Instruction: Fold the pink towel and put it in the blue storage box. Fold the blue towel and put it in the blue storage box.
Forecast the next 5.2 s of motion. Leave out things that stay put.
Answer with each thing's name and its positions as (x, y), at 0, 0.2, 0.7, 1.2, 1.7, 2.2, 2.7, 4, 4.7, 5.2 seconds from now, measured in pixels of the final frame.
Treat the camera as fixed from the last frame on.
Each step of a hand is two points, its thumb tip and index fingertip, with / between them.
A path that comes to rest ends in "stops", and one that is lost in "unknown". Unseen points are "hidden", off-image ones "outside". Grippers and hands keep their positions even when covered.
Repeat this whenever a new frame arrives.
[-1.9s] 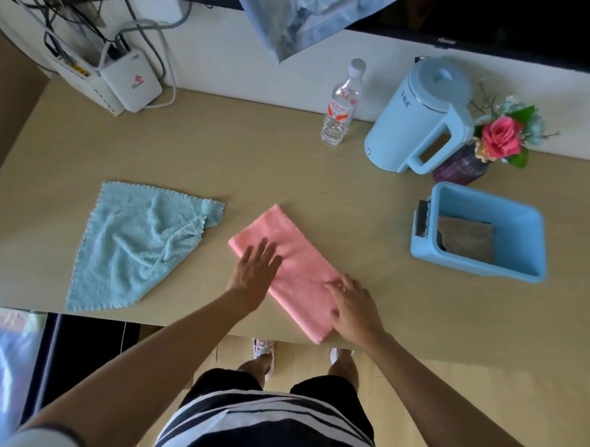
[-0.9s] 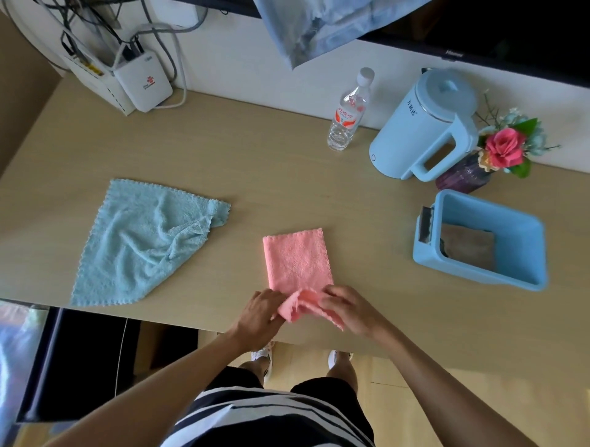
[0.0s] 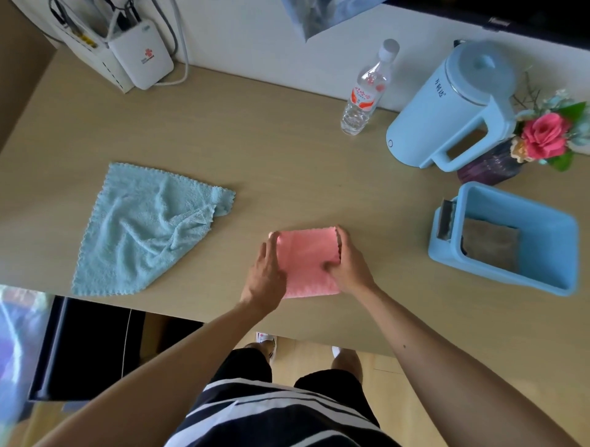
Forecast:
pink towel: (308, 262) (313, 259) (309, 272) (352, 261) (546, 225) (508, 239) (497, 247) (504, 246) stops
light blue towel: (144, 225) (144, 225) (144, 225) (144, 225) (144, 225) (144, 225) (144, 225) (144, 225) (172, 226) (272, 269)
left hand: (275, 276)/(276, 234) (290, 279)/(308, 252) (291, 270)/(277, 245) (332, 261)/(323, 251) (519, 235)/(528, 207) (495, 250)/(488, 230) (486, 263)/(477, 229) (329, 247)/(321, 231) (211, 260)/(204, 245) (232, 241)/(240, 245)
right hand: (326, 265)/(337, 227) (328, 261)/(333, 239) (323, 286)/(350, 269) (367, 270)/(382, 252) (565, 244)/(559, 224) (515, 249)/(523, 238) (518, 249)/(509, 240) (364, 228)/(371, 204) (275, 265)/(282, 242) (264, 261)/(261, 256)

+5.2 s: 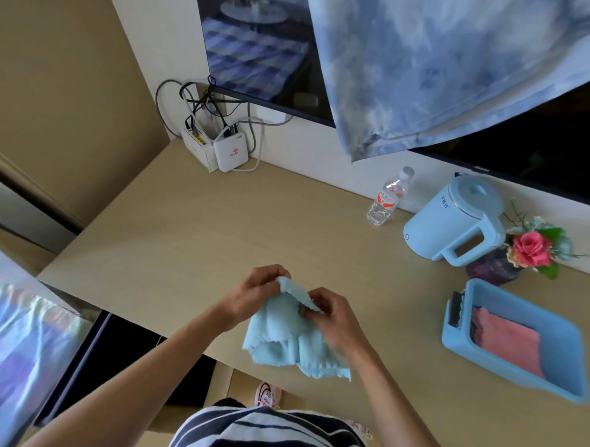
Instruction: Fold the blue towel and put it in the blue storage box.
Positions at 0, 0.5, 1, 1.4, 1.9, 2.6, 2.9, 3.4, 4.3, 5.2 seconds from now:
light blue towel: (290, 334) (311, 312) (369, 275) (355, 283) (348, 236) (301, 346) (301, 340) (301, 339) (303, 331) (308, 327)
left hand: (285, 286)/(289, 290) (294, 271)/(303, 277) (355, 268)/(350, 243) (333, 222)/(334, 222) (296, 186)/(304, 186) (272, 306)/(275, 306) (281, 287)/(284, 285) (297, 325)/(303, 306) (282, 393)/(301, 352) (292, 305)/(287, 319)
right hand: (302, 309)/(300, 304) (335, 282)/(337, 295) (372, 238)/(377, 255) (383, 242)/(411, 255) (420, 227)/(422, 234) (363, 346)/(361, 341) (367, 329)/(365, 325) (354, 333)/(356, 319) (339, 377)/(330, 370) (333, 319)/(335, 318)

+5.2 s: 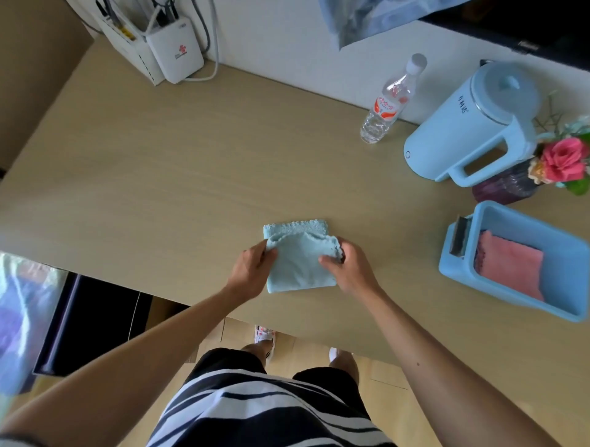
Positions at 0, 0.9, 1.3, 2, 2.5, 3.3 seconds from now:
light blue towel: (300, 258) (305, 253) (309, 273) (493, 263) (533, 258) (510, 266)
left hand: (274, 248)/(270, 261) (292, 256)/(296, 230) (291, 269)/(282, 265) (468, 257)/(478, 219) (514, 274)/(513, 243) (499, 288)/(487, 242)
right hand: (322, 258)/(324, 257) (313, 276)/(319, 273) (318, 293)/(333, 283) (516, 285)/(520, 266) (559, 282)/(553, 259) (544, 275)/(535, 258)

